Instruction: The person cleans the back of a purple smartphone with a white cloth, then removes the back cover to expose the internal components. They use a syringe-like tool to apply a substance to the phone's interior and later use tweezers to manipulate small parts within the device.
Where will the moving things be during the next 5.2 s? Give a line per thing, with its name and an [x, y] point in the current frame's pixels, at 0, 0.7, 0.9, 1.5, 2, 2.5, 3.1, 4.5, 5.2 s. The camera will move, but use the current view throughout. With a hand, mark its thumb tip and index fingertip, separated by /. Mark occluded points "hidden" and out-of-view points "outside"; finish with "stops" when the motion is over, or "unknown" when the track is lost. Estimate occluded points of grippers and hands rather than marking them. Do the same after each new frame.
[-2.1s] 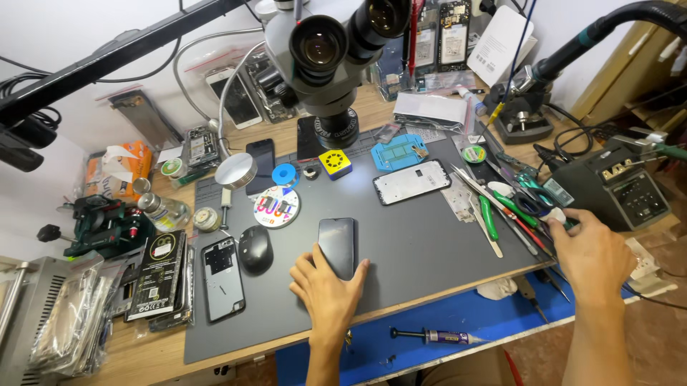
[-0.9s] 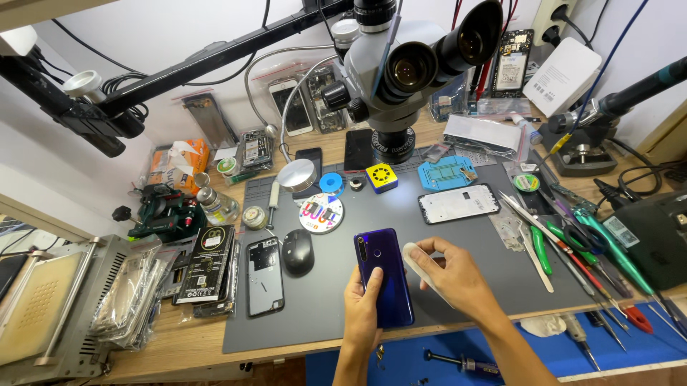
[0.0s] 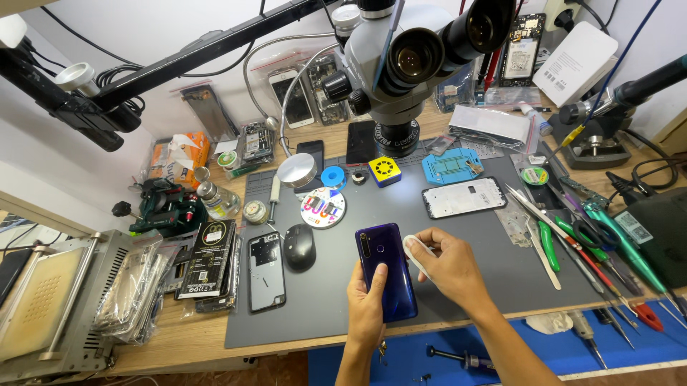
purple smartphone: [388, 272] [385, 271] [386, 273] [376, 272] [374, 271] [361, 271] [367, 260] [392, 257] [396, 246]
phone back cover: [388, 272] [385, 271] [386, 273] [376, 272] [374, 271] [361, 271] [367, 260] [392, 257] [396, 246]
flat white oval pry tool: [418, 257] [422, 266] [424, 267] [409, 290] [414, 305] [415, 297] [413, 306] [434, 292] [428, 306]
left hand: [382, 265]/[386, 253] [384, 266]/[387, 254] [383, 265]/[387, 258] [369, 260]/[378, 256] [365, 260]/[375, 256] [349, 268]/[352, 259] [355, 263]/[355, 250] [371, 261]/[368, 253] [374, 254]/[371, 247]
right hand: [408, 241]/[409, 251] [405, 241]/[404, 250] [405, 243]/[407, 255] [398, 274]/[410, 291] [405, 293]/[413, 309] [408, 284]/[416, 301] [403, 292]/[416, 309] [418, 262]/[418, 277] [405, 279]/[414, 296]

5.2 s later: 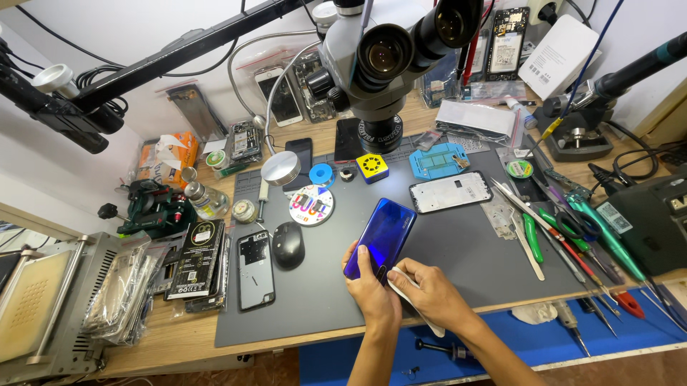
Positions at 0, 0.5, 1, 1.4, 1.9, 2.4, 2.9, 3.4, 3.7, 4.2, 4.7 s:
purple smartphone: [381, 241] [374, 245] [378, 262] [359, 256] [362, 261] [363, 261] [360, 257] [354, 254] [356, 255] [363, 253] [348, 260]
phone back cover: [381, 241] [374, 245] [378, 262] [359, 256] [362, 261] [363, 261] [360, 257] [354, 254] [356, 255] [363, 251] [348, 257]
flat white oval pry tool: [413, 300] [426, 311] [478, 258] stops
left hand: [359, 250]/[357, 243] [350, 252]/[348, 244] [334, 260]/[357, 241] [367, 262]/[344, 232] [379, 271]/[344, 235] [394, 283]/[346, 235] [390, 281]/[349, 235] [387, 276]/[343, 233] [387, 277]/[345, 233] [390, 278]/[347, 234] [373, 272]/[340, 239]
right hand: [390, 273]/[399, 290] [395, 290]/[404, 302] [402, 282]/[389, 237] [392, 279]/[380, 267] [397, 285]/[388, 285] [396, 293]/[384, 284] [390, 278]/[378, 268] [385, 278]/[373, 268] [385, 277]/[373, 267] [390, 280]/[377, 256] [383, 286]/[371, 261]

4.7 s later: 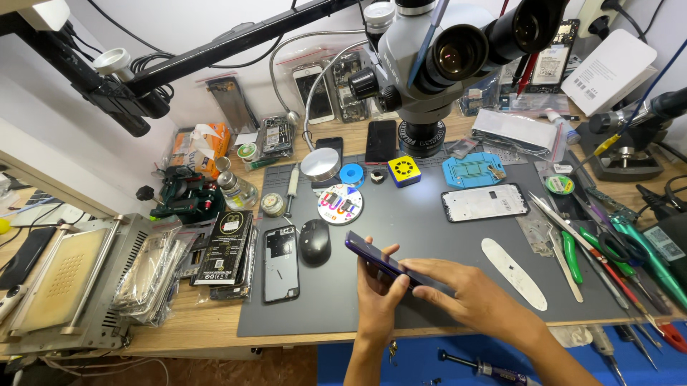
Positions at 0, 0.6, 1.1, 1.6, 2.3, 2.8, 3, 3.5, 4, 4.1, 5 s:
purple smartphone: [381, 263] [380, 267] [385, 275] [391, 285] [399, 291] [399, 293] [400, 291] [403, 276] [413, 273] [417, 272] [401, 265]
phone back cover: [381, 259] [380, 261] [385, 264] [391, 285] [399, 291] [399, 293] [400, 291] [403, 273] [413, 268] [417, 267] [398, 261]
left hand: [405, 277]/[372, 240] [389, 271]/[377, 242] [373, 270]/[382, 243] [351, 270]/[399, 243] [362, 278]/[408, 263] [364, 282]/[412, 265] [364, 282]/[412, 266] [378, 267]/[367, 228] [424, 275]/[376, 232] [428, 277]/[379, 234] [426, 282]/[383, 245]
right hand: [418, 293]/[405, 265] [431, 285]/[415, 264] [430, 289]/[419, 274] [400, 266]/[396, 253] [392, 263]/[400, 243] [392, 267]/[397, 243] [392, 265]/[394, 241] [411, 302]/[402, 259] [437, 282]/[413, 261] [434, 281]/[413, 255] [416, 277]/[411, 265]

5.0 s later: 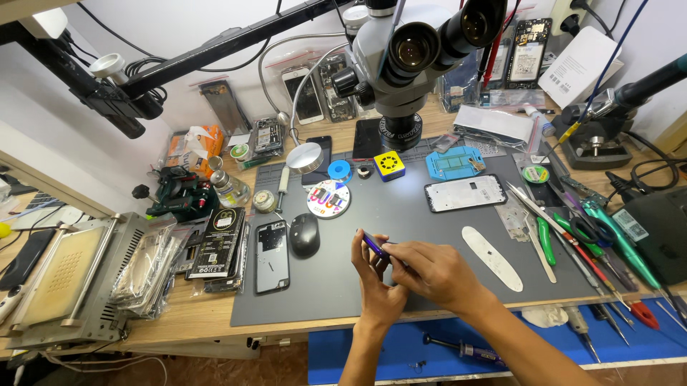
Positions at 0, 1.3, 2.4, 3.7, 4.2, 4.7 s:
purple smartphone: [379, 250] [371, 266] [404, 252] [401, 257] stops
phone back cover: [377, 247] [371, 266] [404, 250] stops
left hand: [404, 266]/[363, 232] [343, 248]/[380, 241] [392, 245]/[364, 206] [371, 231]/[372, 214] stops
right hand: [393, 261]/[388, 249] [408, 241]/[402, 249] [413, 275]/[404, 239] [414, 281]/[403, 247] [416, 280]/[404, 246] [422, 276]/[408, 244]

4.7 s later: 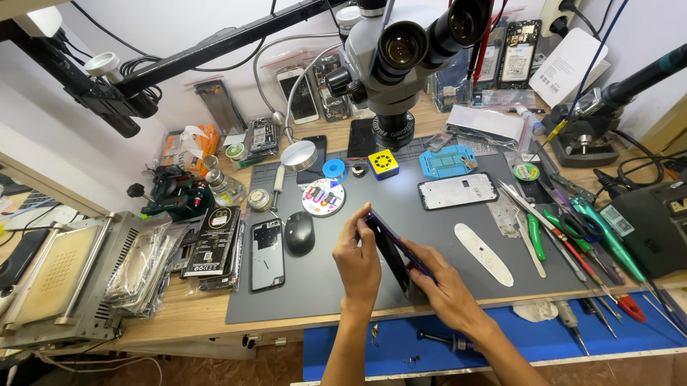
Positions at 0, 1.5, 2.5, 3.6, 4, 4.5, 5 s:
purple smartphone: [393, 253] [386, 242] [377, 232] [409, 238] [408, 242] [417, 237] [407, 243]
phone back cover: [398, 246] [386, 225] [376, 213] [371, 257] [361, 257] [340, 256] [342, 252]
left hand: [360, 224]/[369, 208] [407, 240]/[358, 218] [395, 230]/[346, 200] [360, 241]/[366, 231] [354, 248]/[346, 229] [330, 242]/[310, 220] [374, 261]/[360, 242]
right hand: [414, 271]/[401, 240] [392, 247]/[397, 238] [409, 240]/[401, 220] [422, 236]/[409, 229] [417, 240]/[410, 242] [435, 232]/[422, 234] [426, 243]/[420, 230]

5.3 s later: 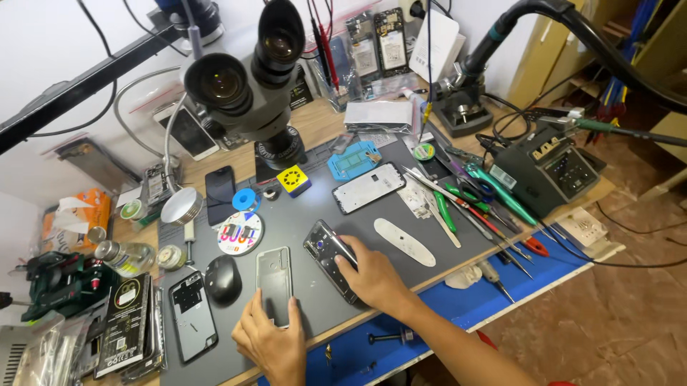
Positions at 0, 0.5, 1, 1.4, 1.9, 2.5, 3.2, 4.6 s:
purple smartphone: [333, 261] [338, 258] [341, 263] [341, 263] [341, 263] [341, 263] [334, 257] [340, 283]
phone back cover: [275, 285] [276, 264] [274, 264] [274, 264] [274, 264] [274, 264] [284, 255] [270, 254]
gray electric screwdriver: [491, 274] [491, 274] [491, 274] [489, 276] [500, 277] [558, 288] [341, 283] [358, 212]
left hand: [292, 301]/[258, 290] [293, 275]/[265, 266] [302, 284]/[286, 269] [306, 288]/[294, 272] [308, 289]/[296, 273] [306, 286]/[297, 271] [296, 277]/[275, 263] [361, 294]/[346, 275]
right hand: [339, 257]/[339, 240] [339, 254]/[348, 232] [371, 260]/[364, 255] [492, 283]/[500, 268] [499, 290]/[512, 272] [586, 315]/[578, 289] [340, 298]/[358, 260] [338, 236]/[338, 222]

